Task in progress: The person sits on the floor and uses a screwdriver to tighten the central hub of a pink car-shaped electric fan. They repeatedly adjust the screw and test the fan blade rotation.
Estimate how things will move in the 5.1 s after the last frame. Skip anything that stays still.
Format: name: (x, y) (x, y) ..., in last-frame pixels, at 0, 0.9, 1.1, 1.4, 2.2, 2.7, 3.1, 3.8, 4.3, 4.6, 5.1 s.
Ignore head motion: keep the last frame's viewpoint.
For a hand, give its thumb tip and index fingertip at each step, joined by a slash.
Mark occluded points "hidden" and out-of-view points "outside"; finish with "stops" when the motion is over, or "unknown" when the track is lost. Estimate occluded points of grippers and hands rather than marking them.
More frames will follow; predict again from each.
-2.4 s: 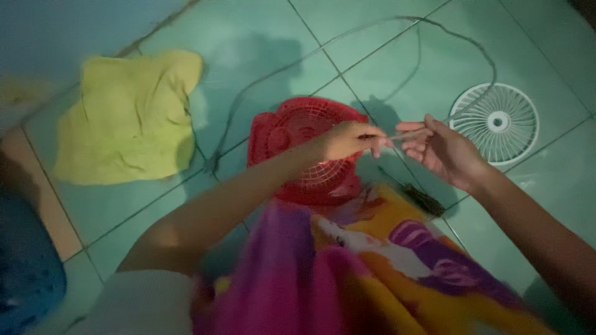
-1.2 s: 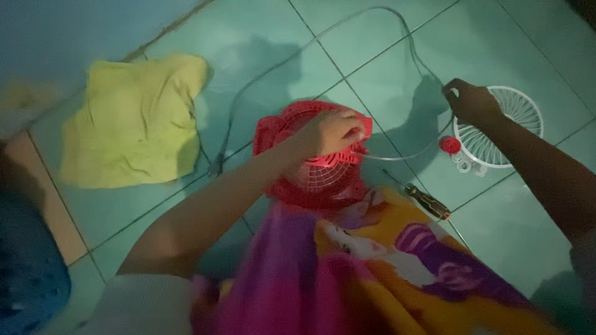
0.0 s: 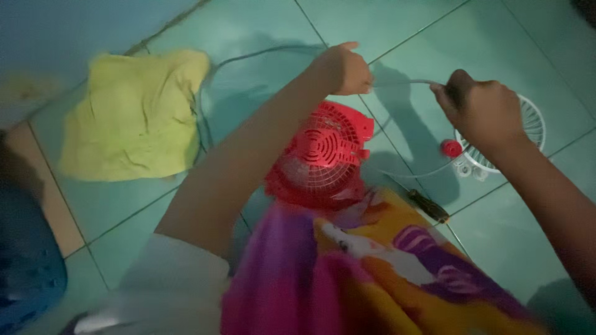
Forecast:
grey power cord: (391, 83) (383, 65) (385, 66) (368, 46) (379, 53) (370, 39) (374, 63) (358, 49) (340, 62) (344, 56) (349, 20)
left hand: (367, 90)/(361, 85) (346, 65)/(343, 66) (360, 62)/(354, 60) (406, 71)/(408, 68) (314, 56)/(301, 57) (293, 50)/(288, 53) (245, 99)/(245, 103) (205, 55)/(199, 60) (208, 132)/(193, 114) (205, 145)/(196, 129) (223, 146)/(228, 124)
right hand: (435, 90)/(455, 96) (488, 103)/(495, 94) (472, 103)/(468, 104) (425, 89)/(432, 93) (444, 71)/(457, 73) (452, 37)/(469, 48) (494, 84)/(500, 73) (489, 108)/(494, 79) (442, 129)/(444, 116) (469, 82)/(467, 79) (455, 101)/(452, 89)

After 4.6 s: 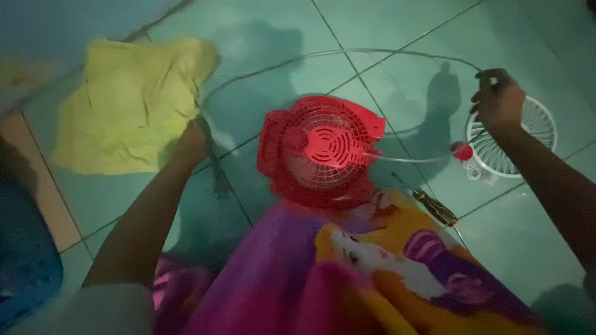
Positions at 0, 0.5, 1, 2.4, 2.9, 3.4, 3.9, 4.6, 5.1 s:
pink car-shaped electric fan: (321, 151) (321, 151) (321, 151) (326, 152) (326, 152) (319, 147) (337, 143) (362, 101) (358, 104)
grey power cord: (354, 50) (360, 13) (321, 1) outside stops
left hand: (207, 137)/(198, 120) (225, 139)/(230, 117) (221, 134)/(228, 105) (263, 146)/(272, 142) (262, 147)/(269, 145) (264, 174)/(274, 169) (296, 188)/(305, 174) (361, 96)/(358, 54) (372, 78)/(349, 52)
right hand: (479, 81)/(477, 79) (463, 100)/(461, 89) (434, 86)/(452, 63) (386, 167)/(386, 148) (383, 164)/(382, 145) (374, 126)/(373, 108) (408, 125)/(409, 97) (386, 140)/(388, 112) (391, 131)/(402, 108)

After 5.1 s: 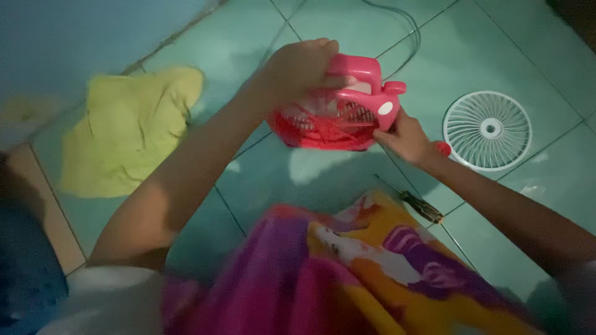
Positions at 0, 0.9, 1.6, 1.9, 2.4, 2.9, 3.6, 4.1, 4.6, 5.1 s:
pink car-shaped electric fan: (335, 104) (327, 146) (334, 151) stops
grey power cord: (372, 4) (372, 4) outside outside (323, 8) (330, 29) (264, 19) (325, 64) (335, 53) (302, 36)
left hand: (348, 80)/(325, 58) (321, 86)/(314, 84) (228, 114)/(223, 102) (202, 127)/(198, 120) (206, 135)/(206, 120) (204, 134)/(200, 130) (278, 97)/(277, 81) (344, 95)/(345, 85) (312, 77)/(301, 78) (243, 39)/(238, 39)
right hand: (373, 131)/(383, 110) (369, 140)/(377, 145) (399, 131)/(402, 145) (396, 105)/(391, 84) (413, 110)/(423, 100) (420, 67)/(434, 57) (394, 90)/(392, 82) (416, 84)/(413, 77) (412, 68)/(422, 73) (401, 75)/(405, 81)

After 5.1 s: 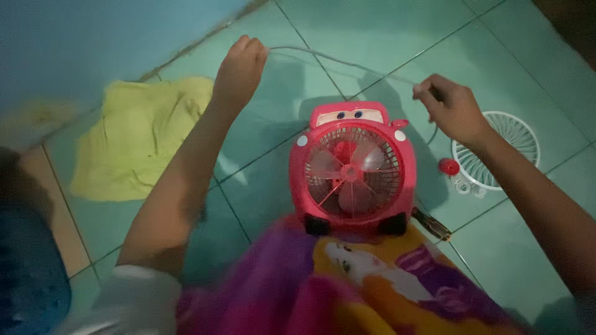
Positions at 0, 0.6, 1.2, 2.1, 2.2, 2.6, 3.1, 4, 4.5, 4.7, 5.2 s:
left hand: (265, 53)/(260, 53) (298, 136)/(294, 121) (483, 175)/(472, 168) (484, 263)/(495, 267) (483, 271)/(492, 271) (520, 253)/(530, 245) (388, 168)/(394, 153) (301, 152)/(293, 128) (344, 179)/(335, 134) (350, 188)/(336, 147) (352, 182)/(339, 153)
right hand: (418, 93)/(422, 99) (411, 114)/(418, 102) (432, 83)/(442, 77) (471, 94)/(463, 93) (468, 88)/(462, 87) (433, 107)/(441, 101) (414, 112)/(420, 117) (397, 173)/(410, 162) (493, 168)/(500, 168) (470, 204)/(481, 189) (477, 208)/(488, 201)

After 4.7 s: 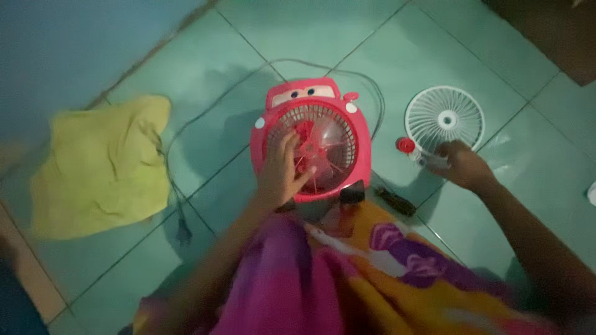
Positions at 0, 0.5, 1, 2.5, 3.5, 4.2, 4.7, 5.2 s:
black and yellow screwdriver: (393, 198) (393, 198) (393, 198) (393, 198) (393, 198) (393, 198) (393, 198) (385, 186)
small white plastic hub piece: (436, 163) (438, 162) (365, 129) (309, 148) stops
small metal screw: hidden hidden hidden hidden (430, 155) (337, 134) (321, 134) (310, 134)
left hand: (316, 167)/(297, 130) (318, 162)/(302, 137) (317, 163)/(307, 143) (316, 162)/(307, 138) (316, 162)/(310, 141) (334, 149)/(327, 118) (320, 138)/(315, 131) (306, 146)/(309, 135)
right hand: (432, 169)/(440, 153) (439, 171)/(448, 163) (371, 140)/(370, 125) (417, 119)/(419, 107) (435, 159)/(438, 154) (345, 128)/(336, 131) (392, 106)/(383, 114) (381, 195)/(383, 184)

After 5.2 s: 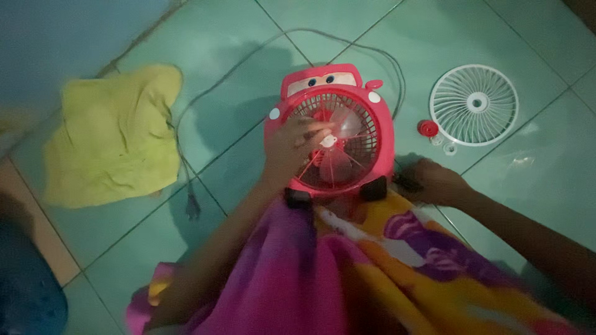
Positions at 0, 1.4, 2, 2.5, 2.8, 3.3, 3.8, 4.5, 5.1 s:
black and yellow screwdriver: (406, 182) (435, 30) (411, 43) (391, 71) (385, 79) (428, 94) (400, 104) (421, 94) (439, 91)
left hand: (326, 140)/(331, 129) (338, 140)/(334, 134) (329, 135)/(320, 121) (338, 141)/(335, 130) (338, 142)/(335, 129) (309, 114)/(316, 105) (326, 137)/(327, 125) (333, 140)/(334, 136) (331, 137)/(325, 131)
right hand: (399, 191)/(402, 179) (438, 37)/(444, 14) (412, 44)/(416, 30) (385, 84)/(388, 64) (381, 93)/(384, 73) (400, 72)/(400, 75) (378, 83)/(374, 92) (400, 70)/(400, 77) (440, 60)/(435, 68)

